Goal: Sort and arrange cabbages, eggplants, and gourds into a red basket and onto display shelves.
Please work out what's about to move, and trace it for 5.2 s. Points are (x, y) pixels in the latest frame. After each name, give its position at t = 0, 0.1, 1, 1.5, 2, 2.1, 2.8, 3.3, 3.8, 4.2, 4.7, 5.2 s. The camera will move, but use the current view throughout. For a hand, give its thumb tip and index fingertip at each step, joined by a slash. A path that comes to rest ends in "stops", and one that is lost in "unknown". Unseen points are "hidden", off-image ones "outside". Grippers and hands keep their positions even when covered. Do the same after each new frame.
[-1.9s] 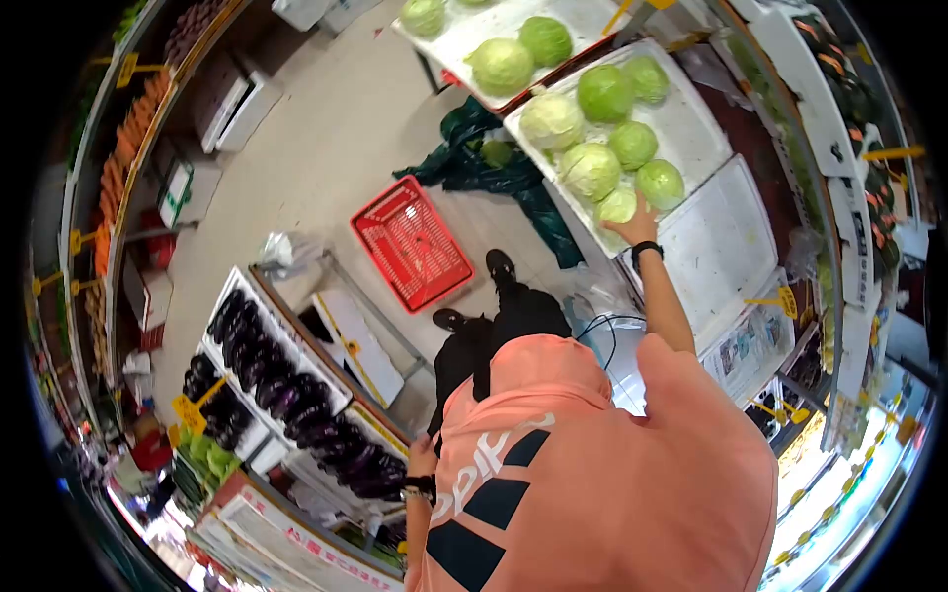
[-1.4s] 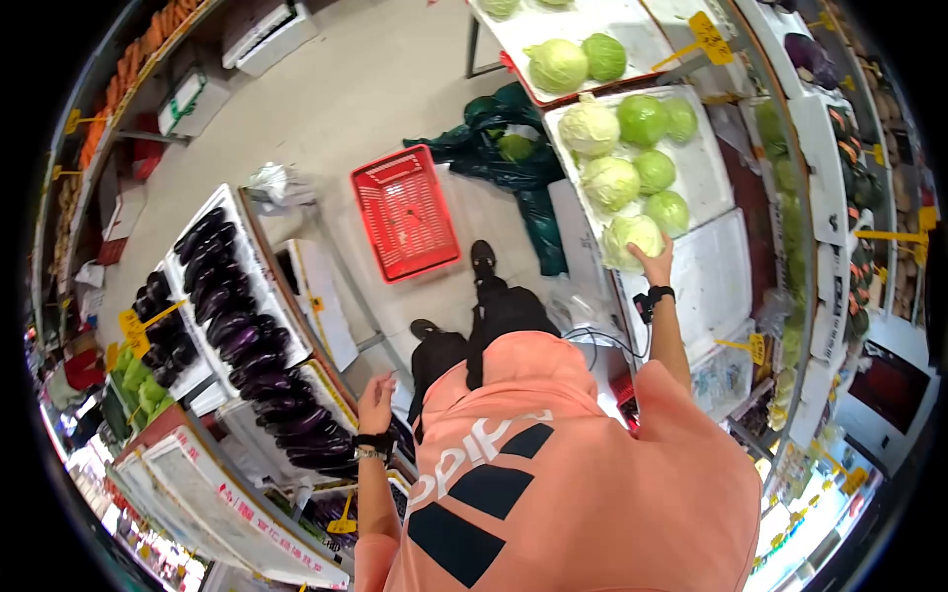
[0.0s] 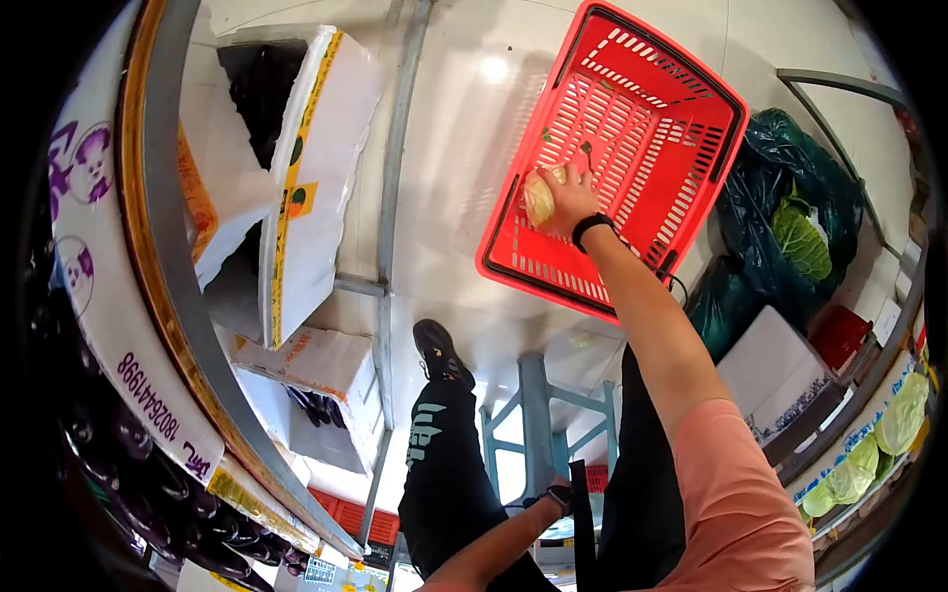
pale green cabbage: (853, 484) (853, 484) (853, 484) (855, 480) (855, 498) (856, 512) (682, 160) (593, 103) (600, 96) stops
left hand: (588, 507)/(578, 492) (587, 504)/(575, 492) (580, 440)/(576, 420) (565, 489)/(566, 468) (537, 533)/(542, 511) (556, 564)/(563, 541) (486, 311)/(458, 266) (532, 259)/(510, 212) (545, 265)/(524, 218) (549, 258)/(532, 212) (549, 238)/(536, 194) (554, 223)/(539, 185)
right hand: (542, 226)/(542, 170) (536, 224)/(539, 167) (778, 516)/(809, 492) (838, 493)/(872, 493) (846, 526)/(865, 511) (842, 552)/(861, 521) (676, 239)/(724, 144) (591, 131)/(584, 81) (609, 131)/(608, 77) (869, 277)/(888, 228) (860, 473)/(881, 473) (860, 486)/(877, 483)

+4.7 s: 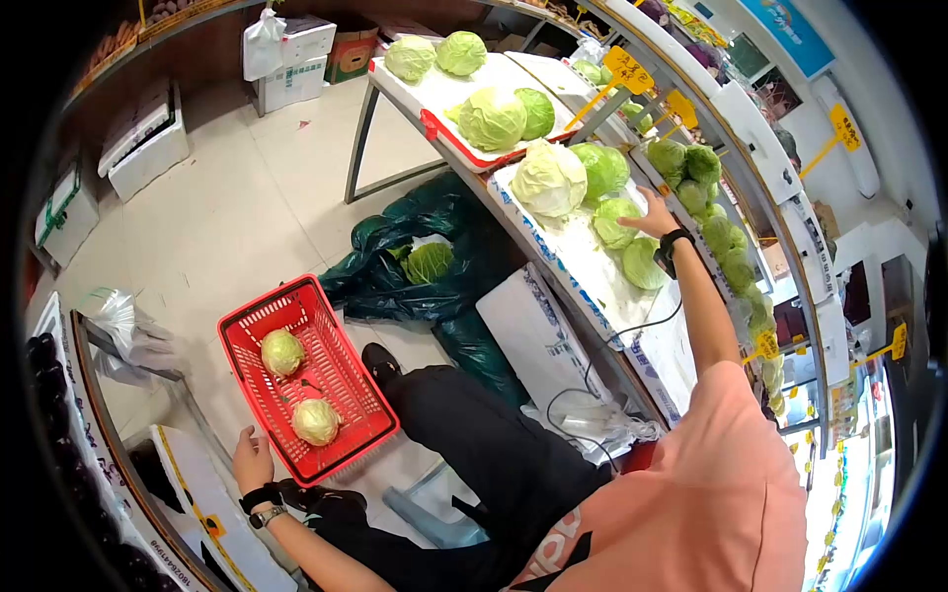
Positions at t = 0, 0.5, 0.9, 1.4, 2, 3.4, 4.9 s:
small green cabbage: (616, 222) (625, 214) (485, 294) (314, 377) (311, 380) (321, 379) (321, 379)
round light green cabbage: (644, 263) (644, 263) (644, 263) (644, 263) (644, 263) (644, 263) (423, 310)
left hand: (260, 434)/(249, 426) (261, 429)/(251, 423) (259, 426)/(249, 422) (241, 441)/(232, 441) (239, 438)/(229, 436) (249, 436)/(240, 429) (252, 430)/(242, 425)
right hand: (616, 221)/(636, 184) (621, 222)/(636, 190) (515, 331)/(484, 247) (326, 391)/(295, 377) (309, 390)/(298, 362) (297, 300)/(299, 277) (439, 347)/(413, 277)

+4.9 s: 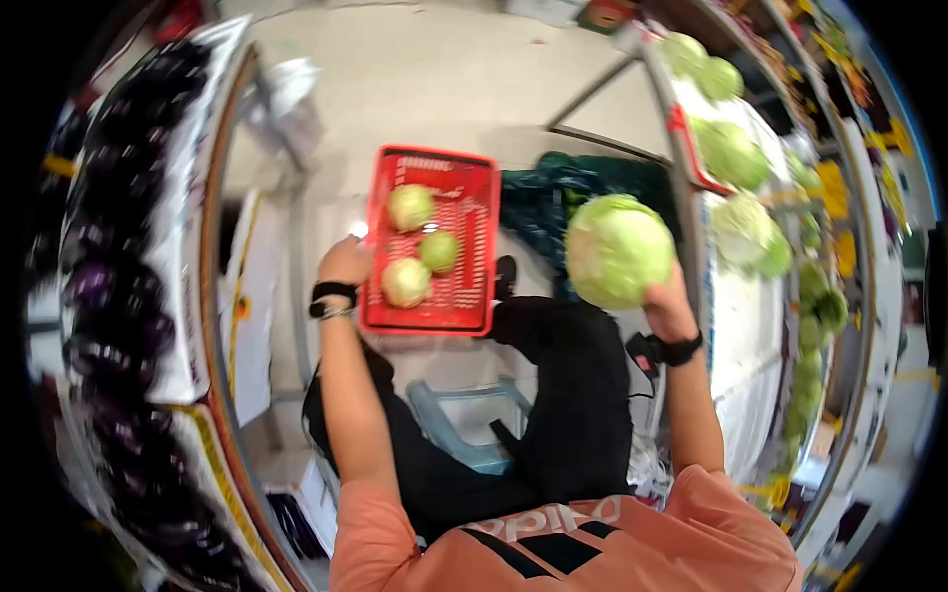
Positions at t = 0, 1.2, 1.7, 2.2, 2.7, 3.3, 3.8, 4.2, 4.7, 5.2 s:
round light green cabbage: (619, 252) (442, 205) (450, 205) stops
large whitish cabbage: (741, 229) (741, 229) (741, 229) (741, 232) (772, 249) (415, 238) stops
left hand: (369, 249)/(358, 240) (373, 251)/(362, 245) (381, 253)/(371, 244) (381, 250)/(371, 242) (380, 251)/(371, 243) (358, 245)/(346, 239) (348, 250)/(335, 244) (361, 250)/(350, 238) (377, 248)/(367, 238) (388, 248)/(377, 240)
right hand: (646, 285)/(640, 221) (440, 215)/(437, 180) (721, 190)/(749, 158) (737, 251)/(764, 211) (779, 284)/(789, 252) (435, 253)/(402, 227) (414, 242)/(387, 234) (449, 177)/(440, 130) (762, 211)/(788, 201) (749, 240)/(778, 224)

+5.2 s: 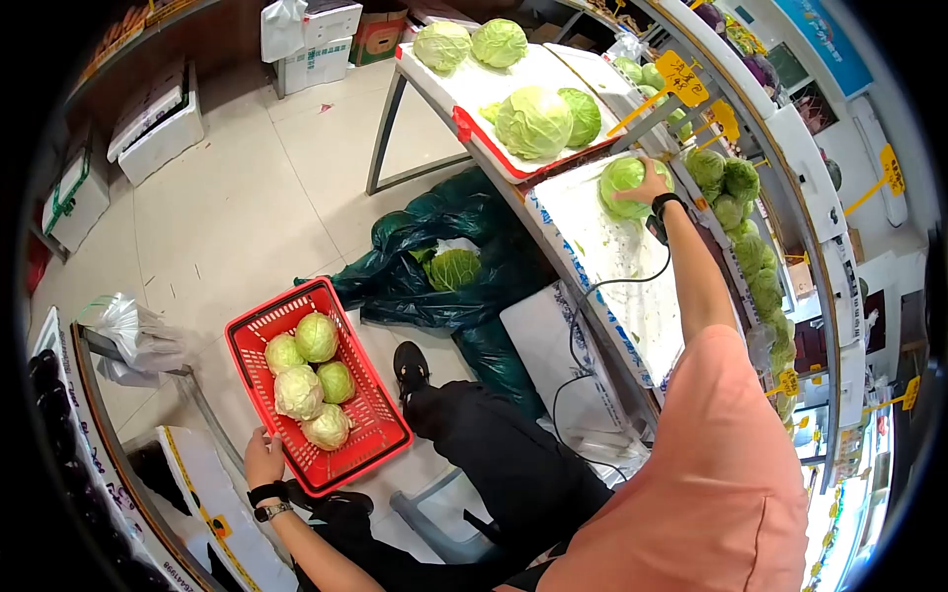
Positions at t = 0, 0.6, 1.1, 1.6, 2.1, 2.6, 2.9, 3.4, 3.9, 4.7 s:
large bright green cabbage: (628, 188) (653, 170) (311, 431) (345, 422) (346, 421) (351, 421) (348, 422) (352, 419) stops
left hand: (276, 435)/(265, 429) (275, 444)/(262, 436) (258, 456)/(247, 451) (244, 474)/(233, 467) (246, 472)/(234, 466) (247, 470)/(236, 465) (248, 470)/(237, 467) (249, 468)/(238, 465) (260, 451)/(248, 441) (299, 428)/(287, 423)
right hand: (613, 195)/(638, 155) (694, 191)/(663, 163) (359, 447)/(290, 423) (372, 440)/(326, 428) (364, 444)/(331, 414) (362, 446)/(325, 408) (357, 445)/(324, 408) (363, 441)/(339, 395) (335, 331)/(332, 281) (653, 175)/(681, 160)

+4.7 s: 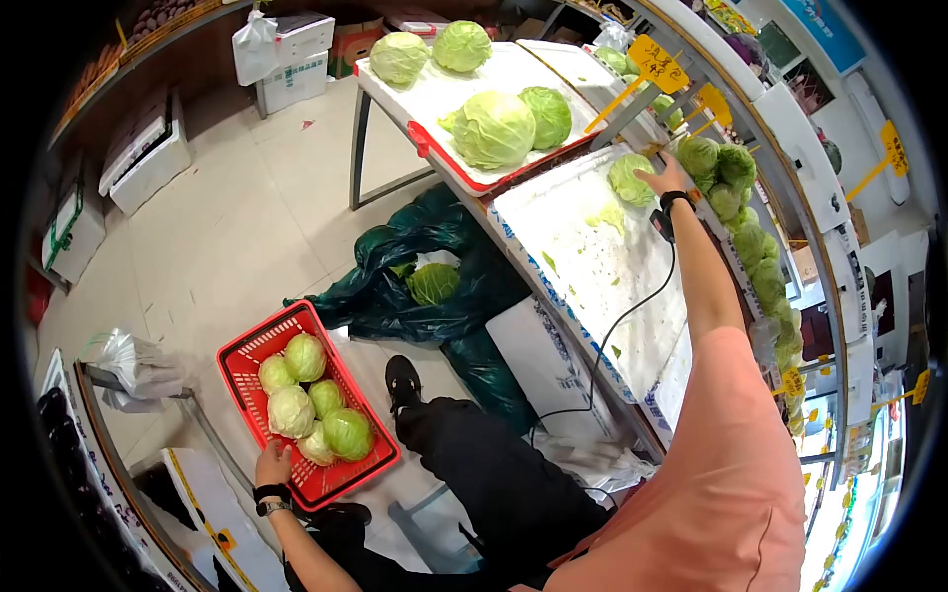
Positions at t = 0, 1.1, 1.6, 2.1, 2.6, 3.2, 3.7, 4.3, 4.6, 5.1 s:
light green veined cabbage: (633, 179) (586, 151) (238, 382) (254, 372) stops
large pale leafy cabbage: (495, 129) (495, 129) (495, 129) (495, 129) (495, 129) (486, 131) (482, 105) (272, 399) (287, 417) (299, 410)
cabbage leaf scrap: hidden hidden hidden hidden hidden hidden hidden (233, 407) (232, 429) (243, 430)
left hand: (287, 448)/(277, 443) (296, 425)/(286, 421) (231, 471)/(226, 467) (212, 467)/(205, 462) (220, 452)/(213, 444) (232, 435)/(224, 428) (240, 435)/(232, 431) (217, 418)/(223, 406) (229, 427)/(223, 414) (245, 437)/(240, 418)
right hand: (633, 172)/(664, 152) (637, 154)/(595, 144) (238, 417)/(218, 362) (254, 399)/(233, 362) (252, 385)/(237, 346) (468, 146)/(498, 83) (482, 100)/(495, 86) (269, 391)/(271, 388) (282, 412)/(284, 400) (296, 399)/(295, 398)

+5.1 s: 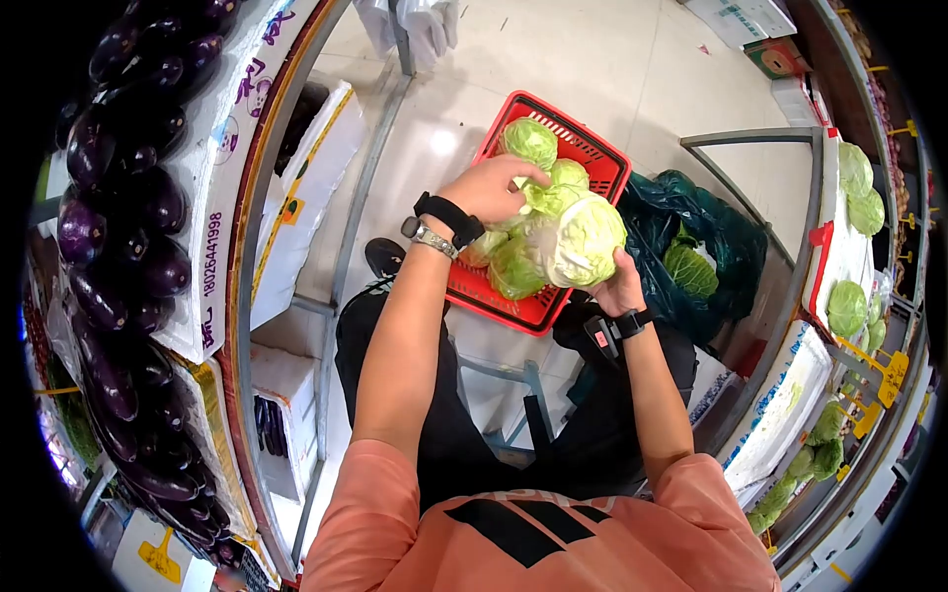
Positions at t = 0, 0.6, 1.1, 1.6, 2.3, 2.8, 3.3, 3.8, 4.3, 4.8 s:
large pale leafy cabbage: (576, 238) (585, 235) (557, 218) (557, 215) (551, 234) (477, 257) stops
cabbage leaf scrap: (533, 194) hidden hidden hidden hidden hidden (498, 180) (531, 229) (475, 378) (476, 429)
left hand: (529, 202)/(543, 182) (502, 166)/(490, 158) (487, 181)/(494, 159) (481, 172)/(495, 159) (479, 177)/(491, 166) (476, 180)/(486, 161) (490, 182)/(496, 175) (527, 225)/(513, 211) (449, 423)/(438, 404) (477, 442)/(458, 425)
right hand: (619, 247)/(587, 228) (601, 236)/(606, 224) (548, 245)/(565, 191) (547, 240)/(568, 187) (539, 256)/(579, 214) (470, 286)/(476, 230) (494, 240)/(534, 185) (533, 249)/(544, 216) (463, 368)/(459, 336) (475, 448)/(475, 427)

